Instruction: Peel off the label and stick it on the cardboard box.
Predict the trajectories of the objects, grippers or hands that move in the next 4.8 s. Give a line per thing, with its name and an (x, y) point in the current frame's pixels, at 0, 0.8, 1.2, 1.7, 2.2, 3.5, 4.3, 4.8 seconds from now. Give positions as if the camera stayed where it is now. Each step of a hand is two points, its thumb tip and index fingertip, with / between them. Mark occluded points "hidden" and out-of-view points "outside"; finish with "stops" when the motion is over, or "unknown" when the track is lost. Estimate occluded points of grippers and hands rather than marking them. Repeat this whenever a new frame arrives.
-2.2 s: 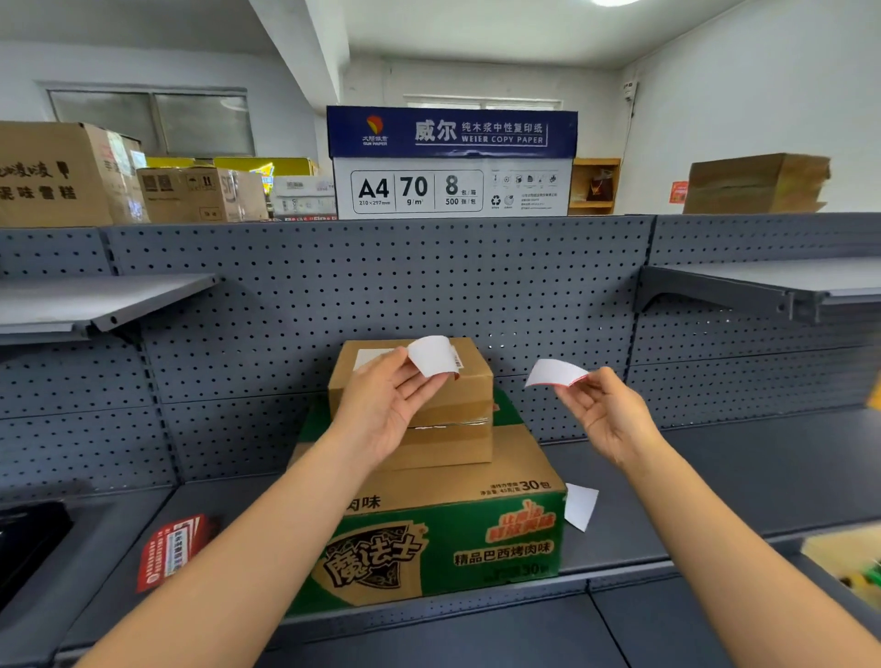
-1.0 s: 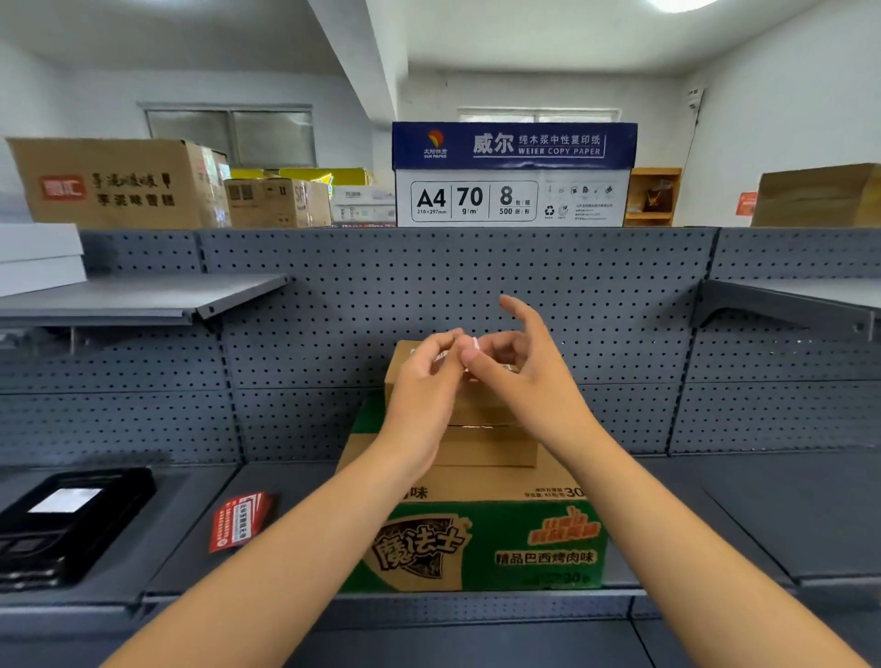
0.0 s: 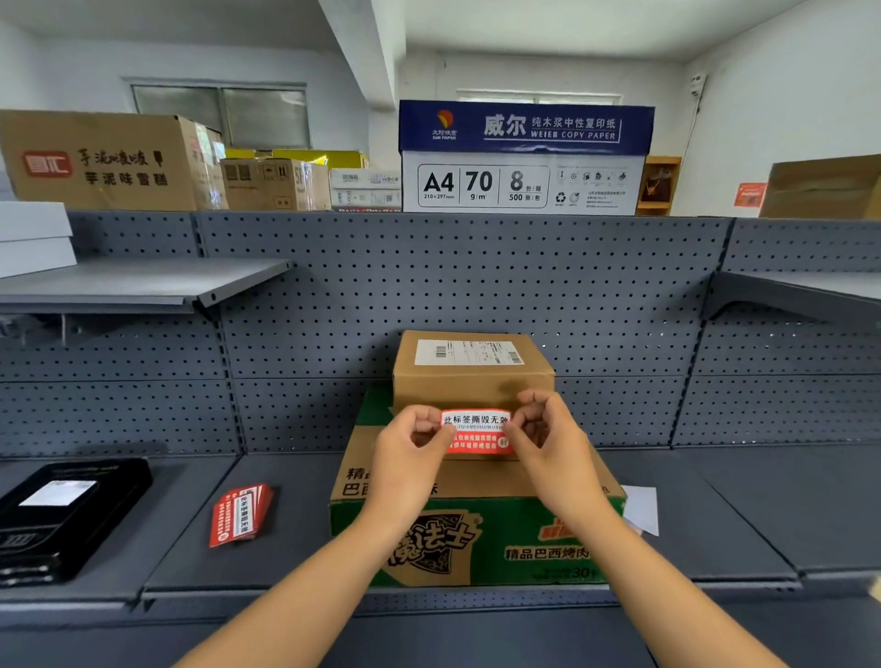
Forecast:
red and white label: (475, 431) (473, 425) (471, 419) (470, 411) (470, 406) (472, 412) (470, 424) (471, 419)
left hand: (451, 425)/(446, 416) (446, 418)/(442, 418) (449, 413)/(441, 414) (448, 405)/(441, 408) (450, 401)/(440, 406) (465, 415)/(420, 356) (455, 409)/(414, 363) (465, 443)/(417, 362)
right hand: (507, 428)/(516, 403) (500, 423)/(518, 427) (496, 417)/(513, 421) (494, 410)/(509, 415) (495, 405)/(508, 410) (478, 416)/(524, 354) (494, 407)/(527, 365) (479, 441)/(527, 363)

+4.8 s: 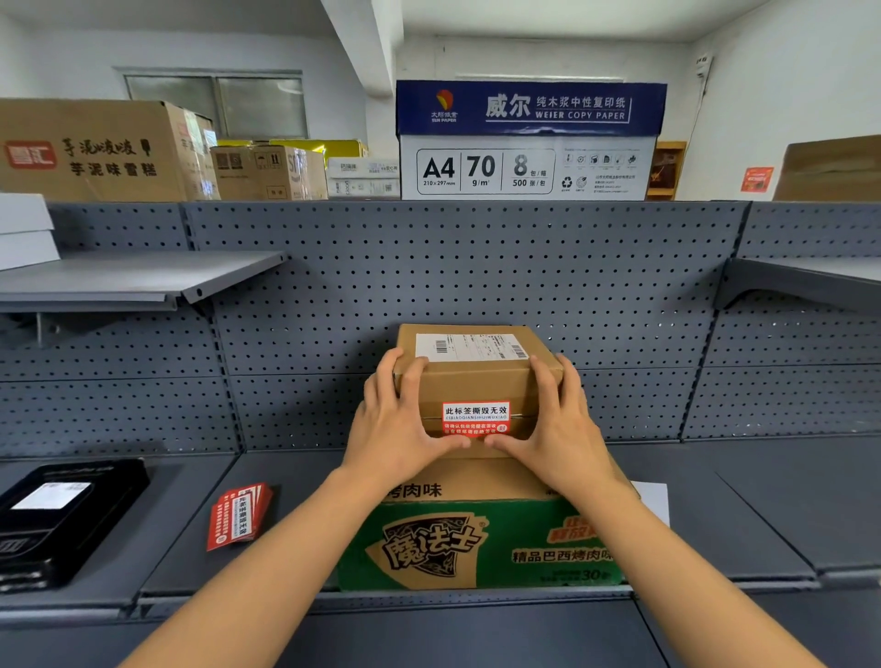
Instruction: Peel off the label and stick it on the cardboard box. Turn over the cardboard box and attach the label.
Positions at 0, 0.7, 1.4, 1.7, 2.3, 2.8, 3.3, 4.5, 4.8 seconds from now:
red and white label: (476, 419) (475, 417) (477, 417) (768, 486) stops
small brown cardboard box: (475, 387) (475, 387) (475, 387) (475, 387) (489, 384) (651, 397) (770, 422) (773, 480) (773, 480)
left hand: (470, 441)/(418, 357) (471, 409)/(420, 359) (462, 431)/(423, 358) (424, 392)/(397, 349) (409, 352)/(428, 355) (565, 349)/(570, 355) (709, 377)/(686, 389) (556, 372)/(565, 390) (369, 384)/(381, 398)
right hand: (484, 439)/(534, 356) (485, 407)/(520, 361) (496, 428)/(521, 359) (535, 391)/(558, 350) (576, 354)/(565, 355) (753, 378)/(735, 375) (880, 415)/(848, 416) (682, 372)/(673, 362) (470, 362)/(466, 370)

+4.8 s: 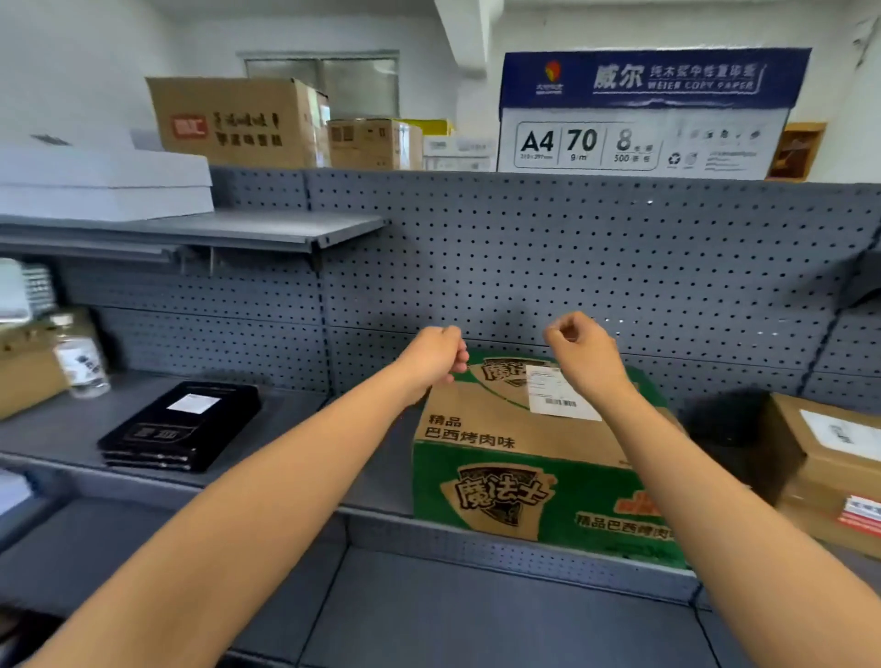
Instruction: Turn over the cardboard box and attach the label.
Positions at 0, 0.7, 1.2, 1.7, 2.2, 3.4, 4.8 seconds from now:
green and brown cardboard box: (537, 455) (537, 455) (553, 451) (548, 465) (543, 477) (566, 473) (562, 469)
left hand: (455, 340)/(465, 354) (382, 382)/(389, 387) (466, 386)/(448, 371) (451, 417)/(436, 379) (418, 451)/(383, 425) (482, 397)/(471, 388) (323, 471)/(324, 453)
right hand: (553, 329)/(549, 337) (472, 367)/(475, 366) (627, 404)/(663, 393) (646, 402)/(682, 380) (652, 413)/(668, 402) (646, 428)/(643, 441) (386, 408)/(384, 426)

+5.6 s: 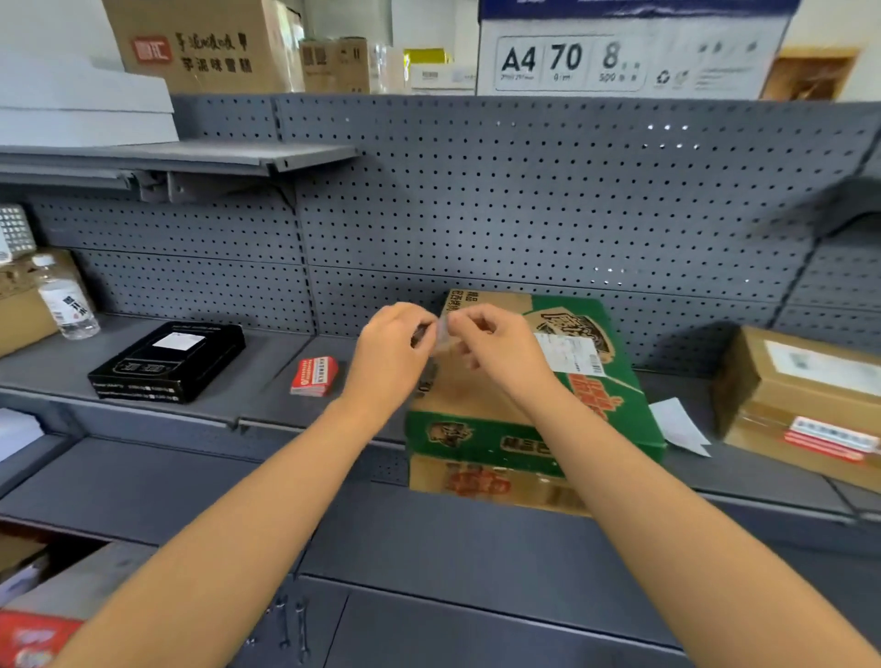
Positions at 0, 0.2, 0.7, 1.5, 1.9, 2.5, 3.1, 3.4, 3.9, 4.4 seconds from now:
red and white label: (442, 332) (537, 343) (577, 443) (546, 459) (542, 452) (560, 454) (582, 450) (574, 449) (565, 423) (586, 363)
white backing paper: hidden hidden hidden hidden hidden hidden hidden hidden (579, 430) (700, 388)
left hand: (428, 329)/(429, 327) (504, 356)/(504, 345) (558, 456)/(554, 439) (533, 460)/(544, 453) (530, 452)/(543, 448) (543, 457)/(550, 449) (558, 456)/(567, 452) (550, 450)/(564, 454) (531, 399)/(547, 409) (542, 361)/(544, 354)
right hand: (455, 317)/(448, 328) (524, 334)/(514, 342) (580, 456)/(561, 460) (559, 453)/(542, 459) (557, 456)/(539, 458) (564, 458)/(554, 463) (580, 457)/(572, 460) (576, 453)/(568, 460) (606, 438)/(596, 443) (732, 414)/(736, 411)

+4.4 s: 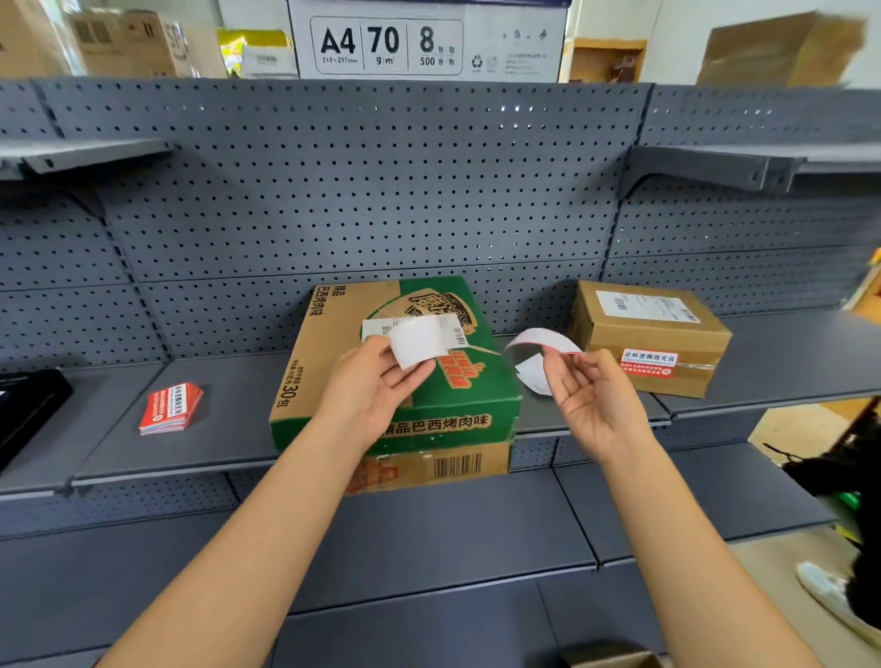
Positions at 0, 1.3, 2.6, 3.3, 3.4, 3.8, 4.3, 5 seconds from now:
red and white label: (424, 339) (337, 410) (367, 499) (377, 480) (377, 478) (376, 478) (370, 488) (371, 478)
white backing paper: (542, 342) (519, 401) stops
left hand: (401, 344)/(404, 336) (382, 353)/(388, 335) (371, 468)/(356, 474) (371, 459)/(352, 482) (370, 457)/(353, 480) (373, 455)/(358, 476) (380, 463)/(333, 423) (383, 464)/(337, 399)
right hand: (568, 359)/(569, 356) (401, 348)/(424, 309) (429, 463)/(449, 465) (432, 448)/(449, 460) (432, 447)/(448, 458) (425, 445)/(448, 459) (432, 443)/(469, 401) (435, 439)/(456, 386)

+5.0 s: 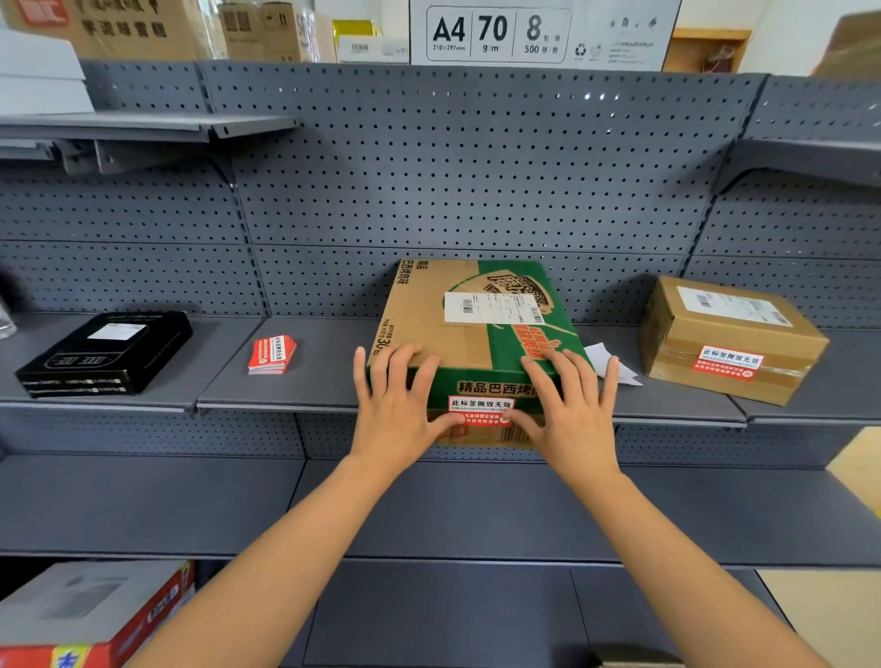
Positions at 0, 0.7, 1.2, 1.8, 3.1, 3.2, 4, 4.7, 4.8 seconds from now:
green and brown cardboard box: (479, 351) (479, 351) (479, 351) (477, 352) (442, 363) (433, 362) (466, 352) (479, 345) (481, 347)
red and white label: (480, 410) (480, 410) (479, 409) (372, 410) (372, 410) (372, 410) hidden hidden hidden
left hand: (462, 421)/(426, 358) (469, 414)/(428, 362) (463, 404)/(427, 359) (393, 341)/(385, 333) (304, 381)/(309, 373) (295, 373)/(301, 365) (340, 298)/(340, 316) (358, 344)/(351, 337) (376, 382)/(352, 342)
right hand: (511, 405)/(537, 358) (493, 406)/(525, 358) (504, 399)/(524, 358) (576, 339)/(571, 332) (528, 289)/(536, 289) (531, 292)/(535, 293) (594, 328)/(592, 337) (572, 285)/(565, 303) (552, 283)/(558, 304)

